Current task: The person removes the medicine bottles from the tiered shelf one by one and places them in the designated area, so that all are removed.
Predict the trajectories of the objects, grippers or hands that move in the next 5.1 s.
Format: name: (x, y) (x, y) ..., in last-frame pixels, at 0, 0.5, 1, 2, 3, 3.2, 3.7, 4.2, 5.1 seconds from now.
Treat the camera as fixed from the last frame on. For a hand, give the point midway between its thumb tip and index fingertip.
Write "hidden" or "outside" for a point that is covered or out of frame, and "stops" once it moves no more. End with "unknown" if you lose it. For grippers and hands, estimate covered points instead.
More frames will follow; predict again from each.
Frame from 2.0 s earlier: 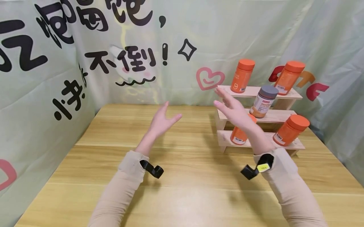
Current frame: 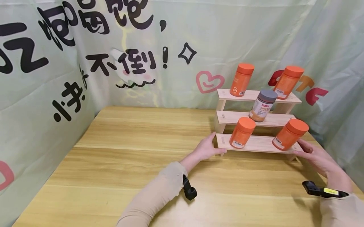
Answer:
wooden three-tier shelf: (258, 121) (256, 121) (255, 122) (235, 122) (213, 122) (209, 122) (202, 122) stops
orange medicine bottle: (288, 83) (287, 83) (285, 83) (264, 83) (239, 83) (235, 83) (228, 82) stops
orange medicine bottle: (242, 80) (240, 80) (238, 80) (217, 80) (194, 81) (190, 81) (182, 80) stops
gray-capped bottle with white label: (263, 106) (261, 106) (259, 106) (237, 107) (213, 107) (210, 107) (202, 106) stops
orange medicine bottle: (242, 133) (240, 133) (238, 134) (215, 134) (191, 135) (186, 135) (179, 134) stops
orange medicine bottle: (290, 134) (288, 135) (286, 135) (264, 136) (239, 136) (235, 136) (227, 136) stops

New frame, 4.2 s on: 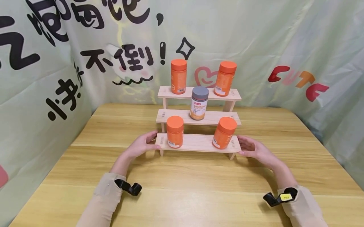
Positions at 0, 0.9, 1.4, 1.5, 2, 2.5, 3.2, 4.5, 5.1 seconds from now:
orange medicine bottle: (225, 79) (225, 79) (225, 79) (225, 79) (225, 79) (226, 79) (253, 79) (260, 118) (258, 121)
right hand: (242, 144) (259, 103) (247, 79) (244, 77) (230, 73) (230, 74) (257, 75) (265, 116) (262, 119)

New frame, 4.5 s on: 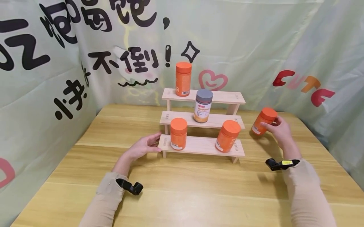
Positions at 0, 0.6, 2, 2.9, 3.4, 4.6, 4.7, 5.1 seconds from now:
right hand: (269, 119) (266, 122) (283, 117) (263, 88) (236, 76) (195, 71) (193, 71) (186, 71)

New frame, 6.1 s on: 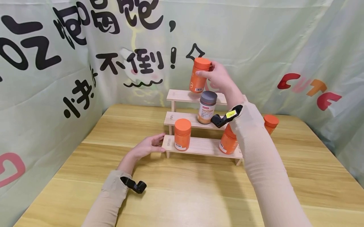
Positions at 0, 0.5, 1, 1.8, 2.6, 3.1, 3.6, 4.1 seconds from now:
orange medicine bottle: (200, 75) (222, 73) (249, 80) (296, 98) (295, 124) (288, 130) stops
right hand: (203, 68) (227, 65) (255, 70) (301, 90) (299, 121) (295, 126) (293, 127) (294, 129)

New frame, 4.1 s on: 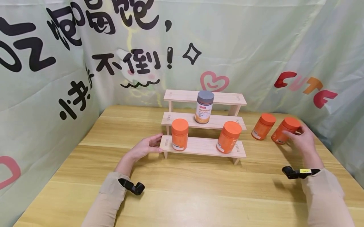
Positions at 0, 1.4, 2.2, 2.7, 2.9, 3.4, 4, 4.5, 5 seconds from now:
gray-capped bottle with white label: (204, 107) (204, 107) (204, 107) (204, 107) (204, 107) (204, 107) (204, 107) (206, 108) (215, 106)
right hand: (292, 127) (294, 106) (252, 91) (231, 91) (223, 94) (212, 97) (207, 99) (209, 100) (218, 97)

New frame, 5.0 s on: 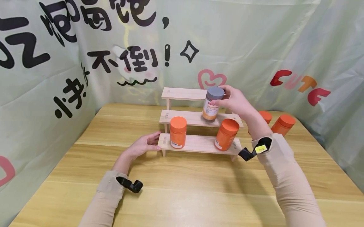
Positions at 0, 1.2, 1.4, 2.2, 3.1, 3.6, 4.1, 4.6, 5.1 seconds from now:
gray-capped bottle with white label: (213, 104) (256, 107) (264, 109) (282, 126) (279, 137) (278, 137) stops
right hand: (216, 95) (263, 98) (272, 100) (291, 119) (285, 131) (285, 131) (286, 132) (296, 128) (294, 121)

